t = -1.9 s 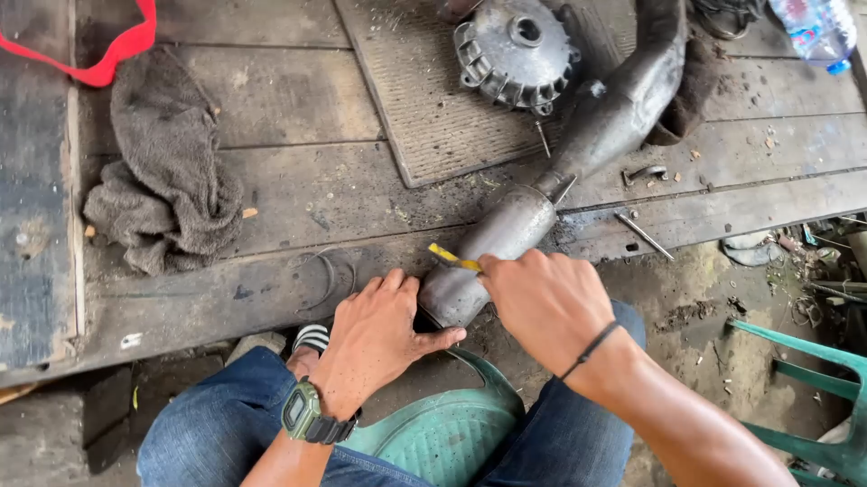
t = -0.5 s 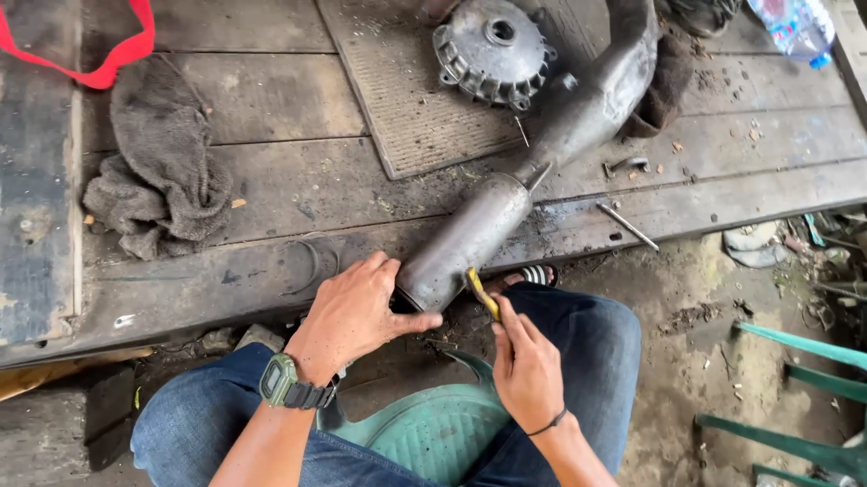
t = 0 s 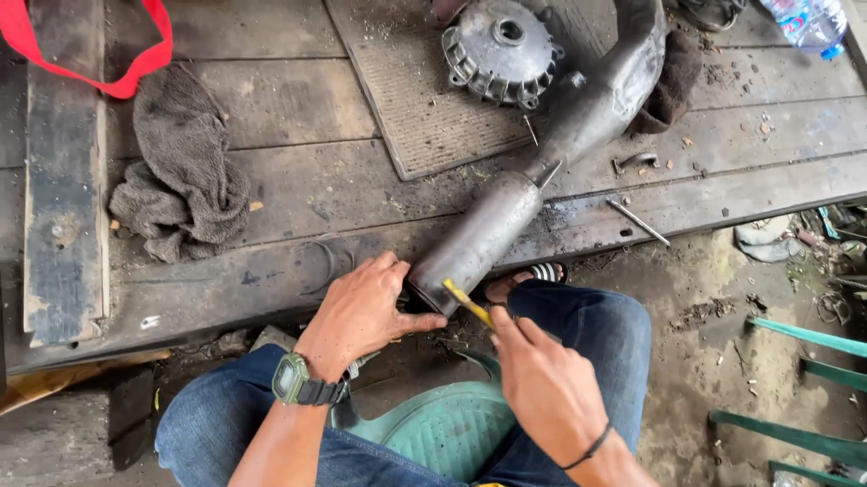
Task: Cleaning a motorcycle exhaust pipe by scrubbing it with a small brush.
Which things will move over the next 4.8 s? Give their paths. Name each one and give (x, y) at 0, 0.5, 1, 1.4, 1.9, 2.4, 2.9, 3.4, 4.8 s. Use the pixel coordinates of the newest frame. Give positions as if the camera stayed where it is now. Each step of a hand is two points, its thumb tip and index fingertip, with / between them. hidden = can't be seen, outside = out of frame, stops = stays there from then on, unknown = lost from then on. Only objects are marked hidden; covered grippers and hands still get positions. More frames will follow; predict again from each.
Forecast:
small yellow-handled wire brush: (469, 303) (467, 313) (475, 305) (495, 298) (496, 271) (491, 262) (491, 261) (530, 241) (522, 248)
left hand: (448, 328)/(400, 291) (449, 324)/(400, 284) (447, 325)/(404, 272) (464, 328)/(412, 273) (465, 326)/(413, 277) (463, 326)/(409, 279) (465, 323)/(412, 273) (459, 322)/(412, 274) (461, 315)/(414, 274)
right hand: (496, 343)/(496, 307) (485, 347)/(485, 315) (487, 329)/(486, 301) (503, 322)/(504, 297) (511, 304)/(510, 275) (511, 300)/(509, 269) (509, 298)/(507, 266) (535, 278)/(538, 253) (521, 275)/(527, 250)

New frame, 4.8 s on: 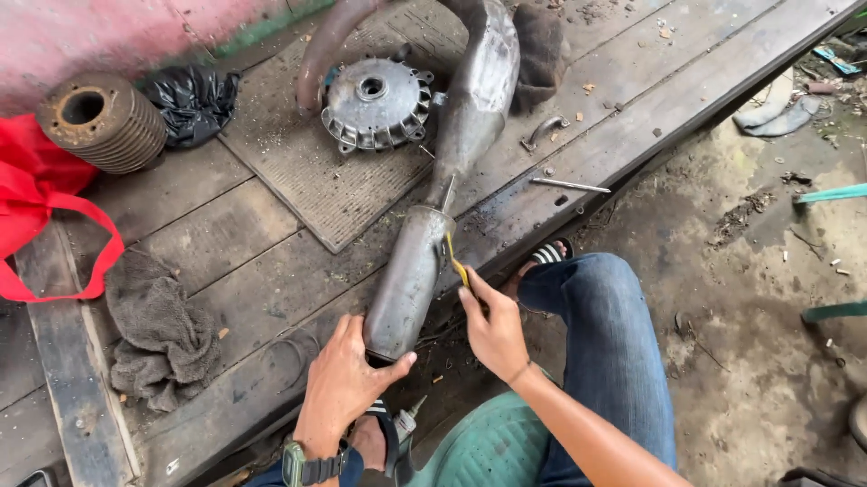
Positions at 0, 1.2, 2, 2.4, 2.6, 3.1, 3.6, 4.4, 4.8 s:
small yellow-handled wire brush: (457, 265) (439, 278) (457, 273) (461, 255) (464, 249) (465, 245) (466, 242) (462, 252) (466, 233)
right hand: (463, 290)/(465, 263) (448, 288)/(440, 328) (460, 287)/(463, 322) (463, 270)/(467, 304) (467, 263)/(473, 297) (467, 260)/(474, 293) (472, 258)/(484, 291) (470, 272)/(474, 303) (476, 247)/(482, 281)

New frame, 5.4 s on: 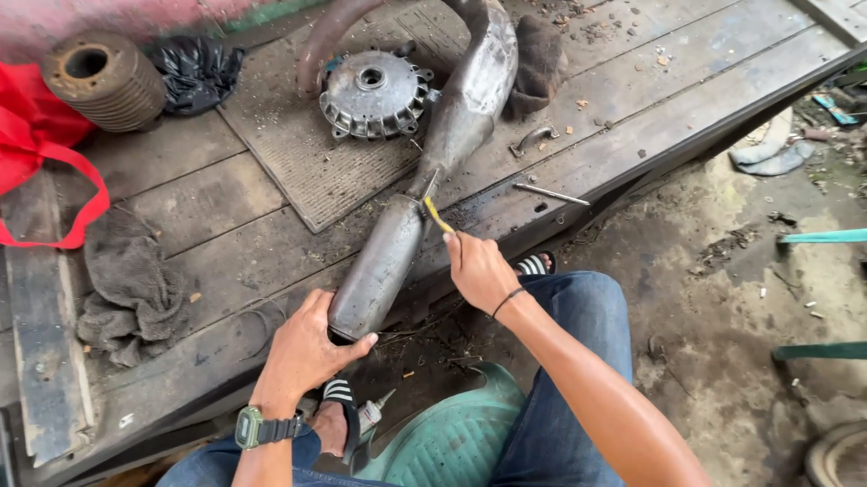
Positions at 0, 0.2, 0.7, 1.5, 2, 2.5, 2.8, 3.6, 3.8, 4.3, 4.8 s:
small yellow-handled wire brush: (439, 219) (445, 232) (445, 236) (445, 224) (448, 230) (435, 219) (423, 201) (423, 203) (408, 195) (374, 202) (402, 197)
right hand: (446, 233)/(457, 265) (454, 246)/(463, 274) (452, 253)/(457, 252) (451, 244)/(457, 241) (451, 252)/(456, 250) (446, 237)/(467, 242) (442, 219)/(467, 237) (437, 207)/(470, 227) (432, 201)/(446, 208) (415, 196)/(389, 204) (417, 203)/(456, 228)

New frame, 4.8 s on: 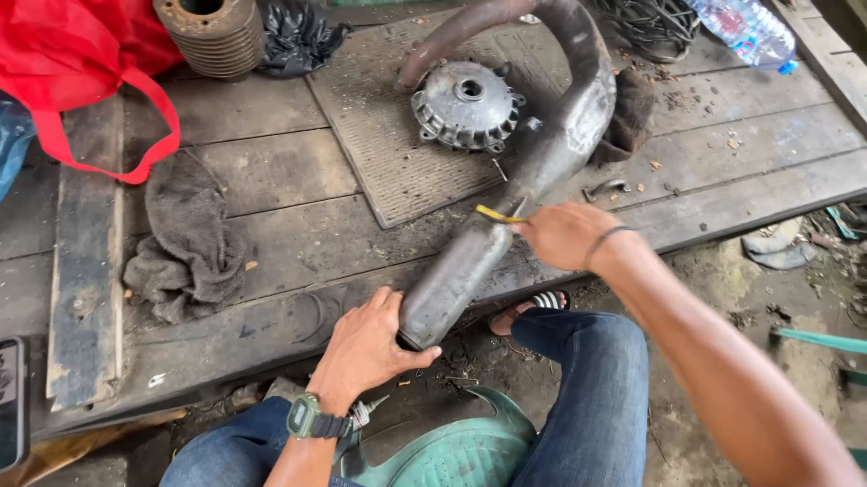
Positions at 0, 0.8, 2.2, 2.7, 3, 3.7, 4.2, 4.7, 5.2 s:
small yellow-handled wire brush: (500, 216) (510, 227) (501, 240) (474, 237) (473, 241) (486, 272) (462, 270) (449, 275) (437, 298)
right hand: (514, 227)/(547, 260) (530, 237)/(555, 259) (517, 254)/(539, 279) (498, 241)/(514, 269) (495, 244)/(514, 276) (504, 286)/(524, 306) (483, 277)/(501, 309) (472, 287)/(488, 302) (457, 313)/(476, 331)

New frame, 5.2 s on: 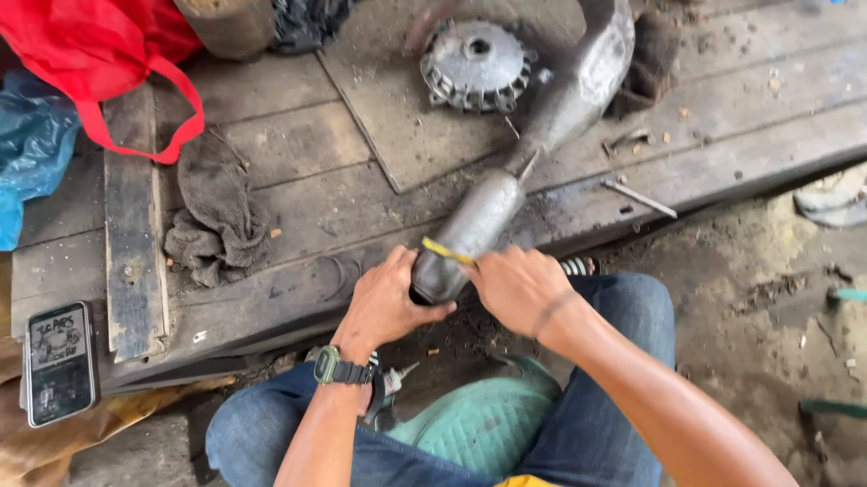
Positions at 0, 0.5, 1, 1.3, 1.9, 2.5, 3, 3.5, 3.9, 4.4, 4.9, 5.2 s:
small yellow-handled wire brush: (450, 253) (438, 280) (447, 298) (453, 306) (522, 219) (534, 203) (568, 239) (614, 244) (624, 245) (591, 244) (550, 236) (508, 251)
left hand: (453, 314)/(423, 263) (451, 317)/(423, 263) (454, 322)/(423, 266) (456, 321)/(426, 258) (453, 318)/(421, 256) (458, 312)/(424, 262) (498, 275)/(450, 215) (510, 242)/(475, 196) (511, 287)/(508, 245) (550, 197)/(490, 167) (480, 295)/(426, 255) (480, 293)/(426, 255)
right hand: (468, 265)/(490, 285) (461, 298)/(482, 307) (466, 317)/(490, 328) (463, 321)/(486, 328) (529, 235)/(532, 259) (537, 219)/(522, 241) (570, 257)/(550, 276) (617, 259)/(595, 285) (626, 261)/(606, 288) (593, 263)/(573, 278) (561, 260)/(548, 251) (514, 274)/(507, 265)

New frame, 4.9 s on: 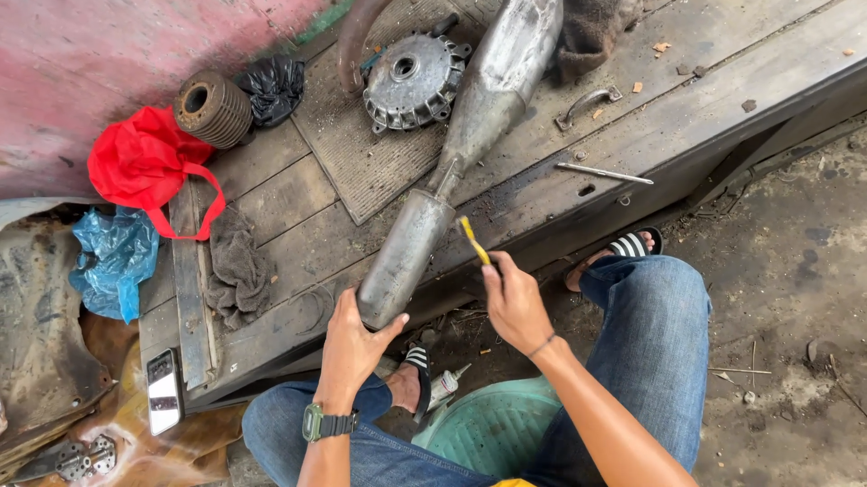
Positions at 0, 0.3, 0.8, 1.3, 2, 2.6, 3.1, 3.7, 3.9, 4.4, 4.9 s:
small yellow-handled wire brush: (477, 245) (439, 267) (442, 266) (443, 265) (439, 229) (429, 204) (415, 195) (394, 191) (379, 190) (386, 200) (375, 201)
left hand: (405, 318)/(362, 286) (403, 316)/(359, 287) (398, 316)/(359, 286) (397, 319)/(357, 288) (397, 318)/(356, 287) (411, 292)/(379, 255) (416, 276)/(392, 235) (417, 272)/(392, 229) stops
right hand: (488, 269)/(483, 259) (445, 290)/(442, 281) (447, 290)/(447, 285) (451, 290)/(450, 286) (453, 253)/(456, 242) (458, 216)/(440, 191) (450, 196)/(432, 191) (425, 180)/(413, 191) (404, 182)/(391, 187) (410, 189)/(402, 194) (404, 186)/(387, 195)

